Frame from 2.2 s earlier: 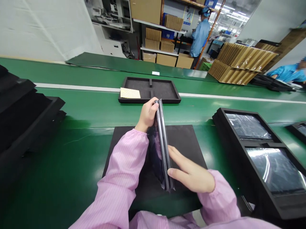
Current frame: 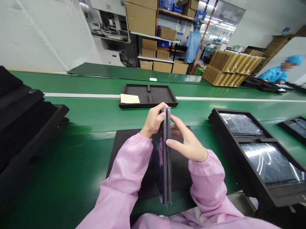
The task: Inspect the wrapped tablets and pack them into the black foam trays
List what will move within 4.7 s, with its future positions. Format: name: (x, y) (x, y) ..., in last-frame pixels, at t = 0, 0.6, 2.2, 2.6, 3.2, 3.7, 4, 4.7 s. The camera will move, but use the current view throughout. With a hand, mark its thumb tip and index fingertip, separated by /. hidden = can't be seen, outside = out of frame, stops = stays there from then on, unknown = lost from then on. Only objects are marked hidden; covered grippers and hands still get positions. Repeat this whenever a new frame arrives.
gray tablet wrapped in clear film: (163, 156) (161, 158) (163, 141) (160, 137) (168, 148) (171, 150) (172, 152) (173, 154)
gray tablet wrapped in clear film: (169, 156) (167, 158) (171, 139) (167, 135) (175, 147) (179, 148) (181, 151) (182, 153)
left hand: (166, 110)/(166, 115) (160, 107)/(165, 117) unknown
right hand: (163, 142)/(164, 113) (167, 143)/(165, 112) (160, 157)/(168, 125) (163, 165)/(160, 124) (176, 180)/(168, 129) (176, 189)/(169, 130) (178, 195)/(170, 132) (187, 197)/(173, 132)

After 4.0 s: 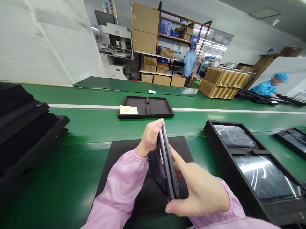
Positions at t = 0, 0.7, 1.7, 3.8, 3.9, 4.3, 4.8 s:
gray tablet wrapped in clear film: (162, 164) (163, 166) (165, 169) (160, 149) (160, 148) (161, 147) (155, 147)
gray tablet wrapped in clear film: (170, 163) (172, 165) (174, 168) (168, 149) (168, 149) (169, 147) (160, 146)
left hand: (162, 122)/(161, 133) (164, 123)/(161, 135) (167, 124)/(163, 136) (146, 118)/(153, 122) (148, 118)/(154, 124) (149, 121)/(155, 129) (149, 117)/(155, 129)
right hand: (165, 210)/(162, 144) (174, 212)/(165, 145) (180, 198)/(165, 148) (160, 164)/(157, 137) (160, 163)/(158, 135) (160, 162)/(159, 131) (150, 184)/(156, 131)

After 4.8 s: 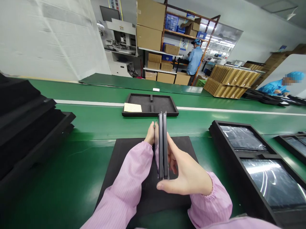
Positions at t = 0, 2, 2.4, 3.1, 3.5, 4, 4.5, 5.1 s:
gray tablet wrapped in clear film: (160, 146) (156, 154) (151, 154) stops
gray tablet wrapped in clear film: (165, 146) (162, 151) (156, 152) stops
left hand: (154, 115)/(159, 128) (136, 102)/(147, 117) (139, 102)/(149, 118) (144, 104)/(151, 118) stops
right hand: (156, 186)/(162, 131) (163, 205)/(164, 188) (159, 209)/(158, 180) (168, 184)/(166, 182) (169, 183)/(167, 183) (165, 179)/(171, 183) (160, 167)/(165, 178) (163, 171)/(170, 180)

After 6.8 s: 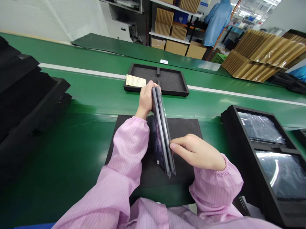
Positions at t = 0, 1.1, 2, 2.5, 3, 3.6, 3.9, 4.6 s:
gray tablet wrapped in clear film: (160, 133) (161, 143) (164, 153) (167, 158) (172, 163) (173, 168) (175, 172) (167, 184)
gray tablet wrapped in clear film: (166, 132) (168, 142) (171, 153) (175, 158) (180, 164) (181, 169) (183, 173) (176, 185)
left hand: (152, 72)/(159, 93) (162, 68)/(169, 97) (174, 76)/(177, 105) (181, 82)/(181, 109) (186, 139)/(191, 106) (191, 153)/(196, 114) (193, 155)/(197, 121) (180, 145)/(187, 128)
right hand: (169, 145)/(180, 157) (168, 174)/(173, 173) (170, 167)/(172, 164) (173, 137)/(174, 120) (179, 139)/(180, 97) (176, 143)/(182, 98) (180, 145)/(181, 105) (195, 134)/(194, 106)

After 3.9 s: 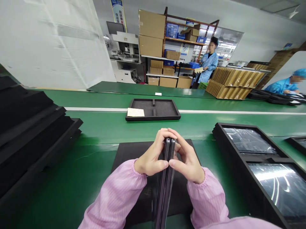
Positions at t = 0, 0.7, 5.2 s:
gray tablet wrapped in clear film: (162, 182) (155, 190) (136, 161)
gray tablet wrapped in clear film: (168, 182) (162, 188) (189, 171)
left hand: (172, 164)/(177, 140) (162, 158)/(170, 146) (129, 176)/(132, 168)
right hand: (166, 160)/(165, 130) (177, 151)/(176, 129) (189, 196)/(173, 184)

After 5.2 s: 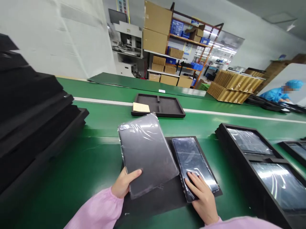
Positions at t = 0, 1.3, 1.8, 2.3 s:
gray tablet wrapped in clear film: (147, 155) (155, 159) (155, 161) (163, 166)
gray tablet wrapped in clear film: (194, 167) (195, 158) stops
left hand: (142, 168)/(142, 161) (139, 190)/(139, 178) (136, 186)/(140, 179) (143, 178)/(148, 165)

